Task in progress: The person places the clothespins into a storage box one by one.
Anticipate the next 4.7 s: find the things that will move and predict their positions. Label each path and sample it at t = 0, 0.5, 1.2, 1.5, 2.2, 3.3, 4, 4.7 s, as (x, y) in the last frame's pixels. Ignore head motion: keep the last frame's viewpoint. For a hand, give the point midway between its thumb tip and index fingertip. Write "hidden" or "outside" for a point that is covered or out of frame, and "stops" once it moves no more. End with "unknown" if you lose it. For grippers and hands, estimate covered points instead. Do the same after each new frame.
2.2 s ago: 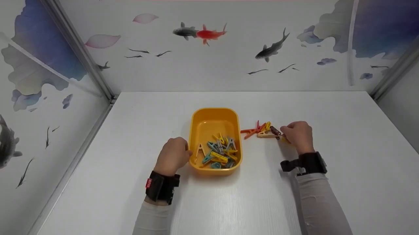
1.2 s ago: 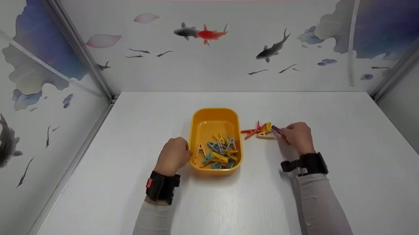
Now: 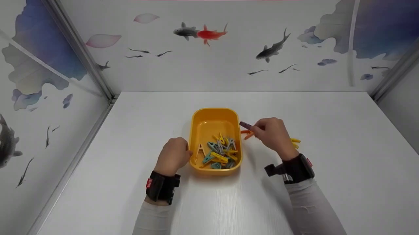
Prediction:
dark maroon clothespin: (246, 125) (234, 136) (224, 126) stops
beige clothespin: (265, 136) (265, 136) (265, 136) (265, 136) (265, 136) (266, 135) (264, 128) (242, 126)
right hand: (254, 131) (242, 134) (264, 125) (270, 128) (282, 137) (283, 142) (282, 136) (258, 133)

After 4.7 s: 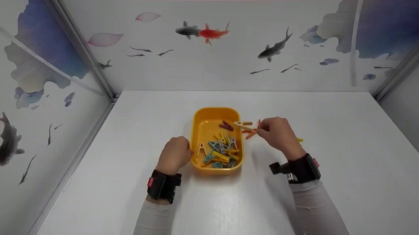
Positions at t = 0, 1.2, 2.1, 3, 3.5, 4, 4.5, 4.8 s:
beige clothespin: (244, 125) (222, 131) stops
orange clothespin: (250, 133) (250, 133) (248, 131) (250, 132) (253, 126) (246, 124) (232, 137) (232, 137)
right hand: (260, 132) (255, 130) (251, 139) (260, 139) (261, 132) (255, 131) (247, 132) (253, 128)

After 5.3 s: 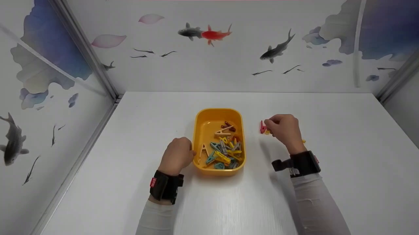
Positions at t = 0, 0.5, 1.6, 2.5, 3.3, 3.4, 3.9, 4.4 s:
yellow clothespin: (268, 132) (268, 132) (269, 129) (269, 124) (257, 119) (255, 120) (243, 126) (232, 144)
right hand: (269, 124) (274, 125) (274, 131) (276, 131) (266, 126) (264, 127) (251, 132) (239, 137)

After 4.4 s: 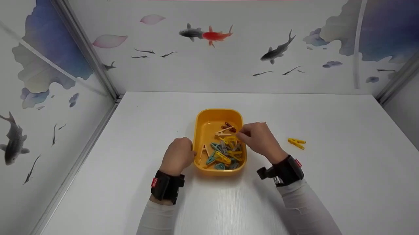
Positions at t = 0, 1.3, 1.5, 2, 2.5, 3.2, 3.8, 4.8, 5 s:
red clothespin: (262, 129) (262, 129) (262, 129) (262, 129) (262, 128) (263, 128) (257, 124) (239, 129) (236, 131)
right hand: (240, 137) (269, 121) (270, 121) (271, 122) (271, 125) (270, 126) (263, 121) (244, 123) (243, 123)

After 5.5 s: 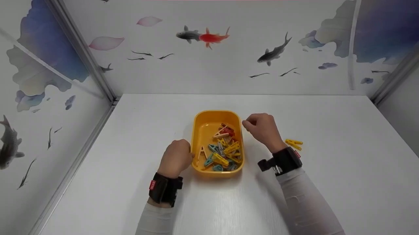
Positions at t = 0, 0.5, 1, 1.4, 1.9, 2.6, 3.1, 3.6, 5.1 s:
yellow clothespin: (294, 144) (294, 144) (294, 144) (294, 144) (294, 144) (294, 143) (293, 143) (288, 138) (241, 130)
right hand: (247, 125) (260, 123) (276, 125) (288, 128) (300, 136) (303, 148) (301, 150) (295, 144) (249, 135)

